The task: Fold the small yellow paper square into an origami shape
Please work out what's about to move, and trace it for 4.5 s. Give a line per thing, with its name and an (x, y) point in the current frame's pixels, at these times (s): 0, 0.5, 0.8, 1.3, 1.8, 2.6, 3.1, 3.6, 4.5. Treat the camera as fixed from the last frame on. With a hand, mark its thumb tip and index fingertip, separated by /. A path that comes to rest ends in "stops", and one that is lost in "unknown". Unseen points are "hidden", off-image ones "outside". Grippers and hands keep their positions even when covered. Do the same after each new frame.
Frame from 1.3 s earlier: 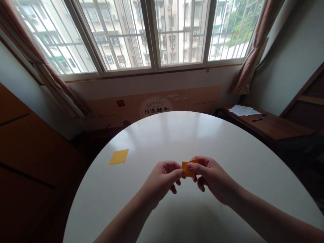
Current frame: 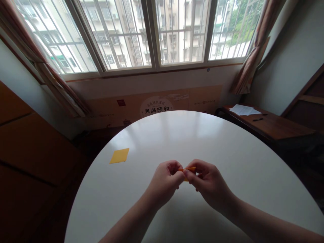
folded yellow origami paper: (187, 173) (188, 170) (195, 158) (186, 163) (180, 165) (182, 166) (181, 168) stops
left hand: (184, 175)/(183, 176) (183, 178)/(183, 180) (182, 172)/(181, 173) (188, 166)/(184, 171) (187, 171)/(186, 171) (185, 163)/(184, 170) stops
right hand: (183, 171)/(186, 179) (187, 166)/(188, 172) (194, 154)/(194, 159) (185, 165)/(185, 169) (186, 164)/(187, 169) (186, 164)/(186, 169) (185, 170)/(184, 175) (184, 174)/(186, 180) (185, 168)/(185, 177)

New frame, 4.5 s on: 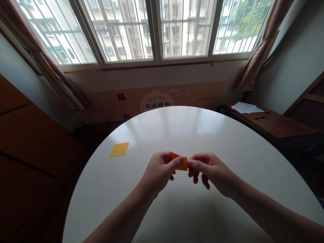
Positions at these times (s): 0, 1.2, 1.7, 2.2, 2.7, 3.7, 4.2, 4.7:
folded yellow origami paper: (181, 163) (180, 161) (185, 163) (189, 170) (189, 167) (184, 158) (181, 161) (179, 161)
left hand: (186, 158)/(185, 164) (185, 157)/(185, 163) (188, 161)/(188, 165) (189, 166)/(189, 171) (188, 163)/(187, 167) (182, 159)/(180, 143) (185, 159)/(184, 162) (181, 158)/(178, 160)
right hand: (187, 162)/(186, 172) (184, 165)/(183, 167) (187, 163)/(188, 165) (190, 168)/(190, 170) (193, 168)/(190, 168) (187, 159)/(187, 162) (182, 161)/(186, 162) (181, 160)/(183, 161)

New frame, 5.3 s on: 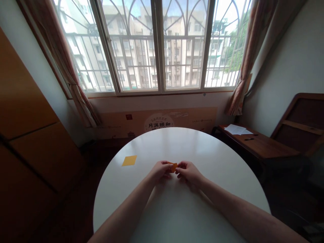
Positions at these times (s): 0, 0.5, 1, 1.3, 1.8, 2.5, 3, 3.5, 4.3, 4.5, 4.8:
folded yellow origami paper: (174, 167) (173, 174) (178, 176) (180, 176) (183, 172) (184, 171) (181, 178) (179, 191) (183, 189) stops
left hand: (176, 166)/(175, 167) (172, 161)/(174, 166) (178, 167)/(178, 174) (181, 173)/(180, 177) (184, 170)/(182, 175) (185, 167)/(186, 174) (182, 175)/(181, 178) (182, 186)/(185, 182) (175, 198)/(188, 200) (174, 200)/(188, 199) (174, 201)/(186, 200)
right hand: (175, 169)/(176, 169) (175, 176)/(175, 177) (181, 177)/(182, 177) (180, 175)/(182, 176) (182, 169)/(184, 170) (185, 171)/(185, 170) (186, 173)/(182, 175) (183, 192)/(179, 192) (187, 195)/(186, 196) (187, 192)/(185, 194) (187, 192)/(185, 193)

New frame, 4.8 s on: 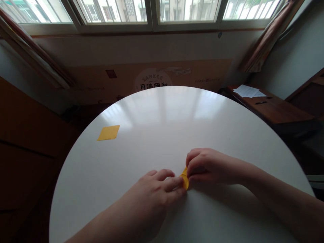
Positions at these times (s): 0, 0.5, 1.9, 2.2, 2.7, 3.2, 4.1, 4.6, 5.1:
left hand: (172, 200)/(191, 198) (175, 206)/(189, 202) (177, 205)/(189, 200) (176, 206)/(191, 194) (178, 207)/(190, 199) (178, 208)/(192, 193) (177, 206)/(185, 199) (178, 203)/(190, 195) (182, 200)/(191, 193)

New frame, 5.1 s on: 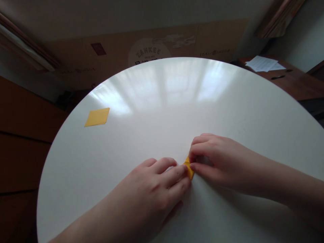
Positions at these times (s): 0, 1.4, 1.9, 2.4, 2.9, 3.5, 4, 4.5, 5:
folded yellow origami paper: (189, 168) (189, 167) (188, 168) (187, 165) (191, 164) (189, 161) stops
left hand: (184, 196)/(195, 186) (182, 202)/(195, 188) (183, 205)/(196, 188) (181, 202)/(193, 184) (183, 208)/(198, 182) (184, 214)/(198, 179) (186, 214)/(199, 178) (186, 216)/(199, 178) (186, 215)/(201, 179)
right hand: (196, 164)/(194, 171) (194, 164)/(195, 172) (195, 163)/(196, 171) (194, 163)/(196, 168) (196, 157)/(201, 161) (196, 157)/(195, 160) (200, 159)/(194, 164) (196, 162)/(194, 168) (197, 163)/(194, 168)

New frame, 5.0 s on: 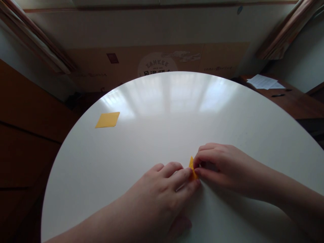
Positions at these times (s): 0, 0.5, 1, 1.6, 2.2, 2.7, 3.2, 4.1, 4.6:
folded yellow origami paper: (192, 168) (193, 168) (193, 168) (194, 170) (194, 169) (193, 168) (186, 164) (188, 167) (189, 168)
left hand: (188, 221)/(204, 186) (189, 222)/(203, 186) (189, 221)/(202, 185) (191, 224)/(202, 187) (189, 223)/(202, 186) (191, 222)/(200, 184) (196, 215)/(196, 177) (196, 227)/(199, 180) (196, 230)/(199, 191)
right hand: (200, 170)/(197, 175) (198, 170)/(201, 177) (199, 171)/(202, 178) (201, 166)/(197, 169) (199, 167)/(191, 160) (203, 160)/(195, 161) (199, 171)/(193, 177) (203, 172)/(202, 185) (208, 168)/(203, 178)

